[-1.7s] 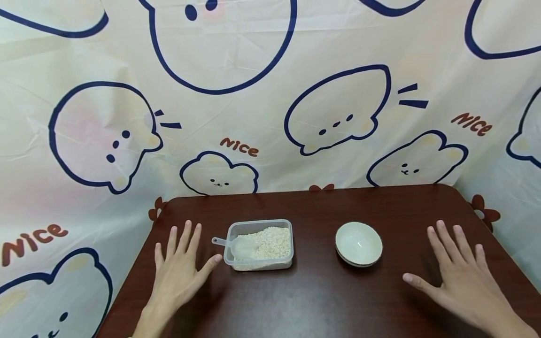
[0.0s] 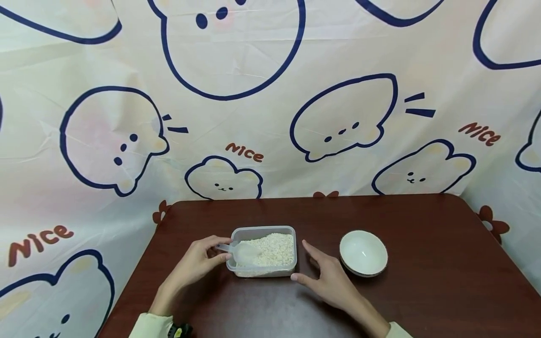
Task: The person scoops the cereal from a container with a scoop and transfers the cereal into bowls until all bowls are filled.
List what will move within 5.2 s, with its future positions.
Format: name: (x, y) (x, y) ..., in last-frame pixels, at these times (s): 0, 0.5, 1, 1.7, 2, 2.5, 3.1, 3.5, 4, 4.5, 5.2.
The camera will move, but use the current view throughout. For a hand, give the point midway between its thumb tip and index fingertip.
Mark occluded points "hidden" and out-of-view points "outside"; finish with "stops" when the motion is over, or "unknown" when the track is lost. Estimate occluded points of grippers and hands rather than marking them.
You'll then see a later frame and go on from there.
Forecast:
translucent plastic scoop: (244, 253) (244, 254) (247, 254) (261, 252) (260, 251) (256, 252) (250, 250) (246, 247) (246, 242) (259, 236) (287, 231)
left hand: (227, 249) (228, 253) (231, 254) (248, 252) (247, 253) (243, 254) (236, 252) (229, 250) (227, 245) (241, 238) (269, 232)
right hand: (291, 258) (284, 257) (283, 259) (282, 259) (282, 259) (281, 260) (282, 260) (282, 260) (283, 260) (293, 260) (325, 271)

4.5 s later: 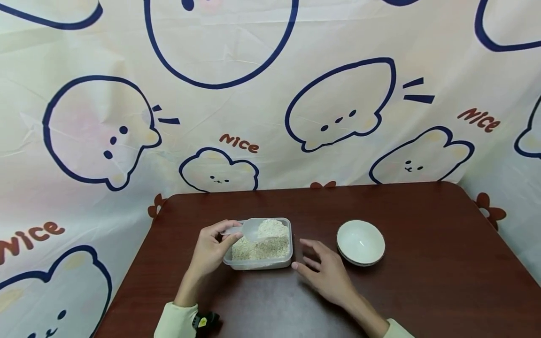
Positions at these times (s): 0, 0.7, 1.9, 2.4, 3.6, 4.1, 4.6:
translucent plastic scoop: (255, 229) (284, 224) (327, 224) (338, 228) (344, 229) (336, 225) (302, 212)
left hand: (237, 231) (265, 225) (309, 225) (322, 227) (329, 225) (320, 222) (287, 213)
right hand: (290, 252) (321, 262) (374, 247) (371, 248) (371, 248) (372, 247) (367, 236)

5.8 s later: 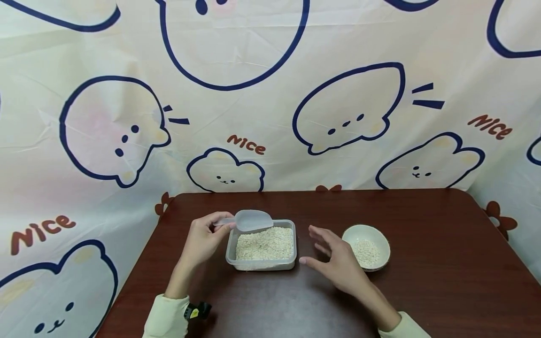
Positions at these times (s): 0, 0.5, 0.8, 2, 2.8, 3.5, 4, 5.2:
translucent plastic scoop: (247, 221) (243, 229) (246, 233) (268, 238) (258, 234) (251, 228) (259, 222) (313, 221)
left hand: (229, 222) (225, 231) (230, 234) (255, 239) (241, 235) (232, 230) (241, 225) (295, 222)
right hand: (299, 244) (287, 248) (285, 249) (284, 249) (285, 249) (290, 247) (304, 245) (367, 241)

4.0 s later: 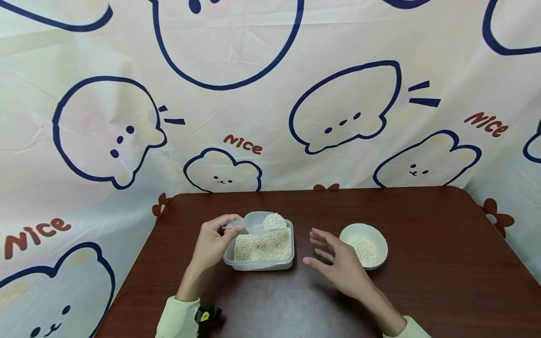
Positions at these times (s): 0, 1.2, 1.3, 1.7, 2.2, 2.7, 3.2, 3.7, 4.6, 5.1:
translucent plastic scoop: (256, 223) (310, 221) (314, 221) (329, 225) (340, 229) (344, 231) (341, 227) (333, 222) (280, 213) (256, 219)
left hand: (238, 226) (293, 221) (297, 222) (311, 225) (325, 228) (332, 227) (328, 224) (318, 220) (262, 215) (239, 221)
right hand: (302, 245) (364, 240) (368, 242) (379, 245) (374, 249) (374, 254) (374, 253) (376, 251) (358, 236) (327, 237)

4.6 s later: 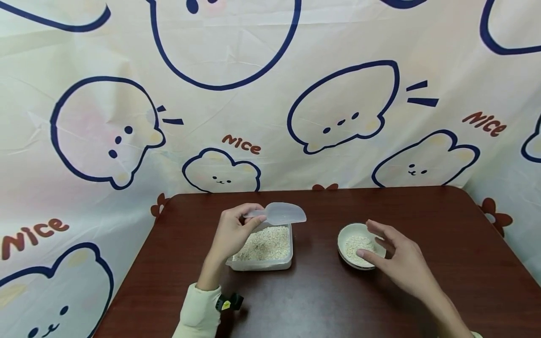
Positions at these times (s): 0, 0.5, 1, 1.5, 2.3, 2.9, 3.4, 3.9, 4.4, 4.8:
translucent plastic scoop: (278, 213) (254, 219) (238, 226) (236, 233) (249, 237) (266, 238) (264, 238) (253, 235) (244, 231) (243, 230)
left hand: (260, 215) (237, 221) (221, 230) (219, 236) (234, 240) (255, 239) (252, 239) (239, 237) (229, 233) (226, 232)
right hand: (356, 236) (325, 237) (301, 245) (286, 249) (281, 248) (281, 247) (281, 248) (282, 248) stops

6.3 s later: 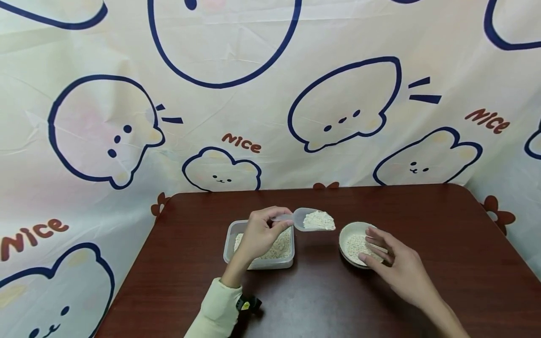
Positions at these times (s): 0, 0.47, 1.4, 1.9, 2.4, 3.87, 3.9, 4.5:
translucent plastic scoop: (305, 219) (327, 223) (348, 226) (345, 224) (331, 218) (252, 221) (250, 221) (238, 229)
left hand: (288, 220) (312, 224) (336, 222) (333, 221) (316, 216) (234, 223) (233, 224) (221, 233)
right hand: (357, 242) (380, 245) (374, 252) (375, 253) (379, 247) (326, 237) (325, 237) (297, 245)

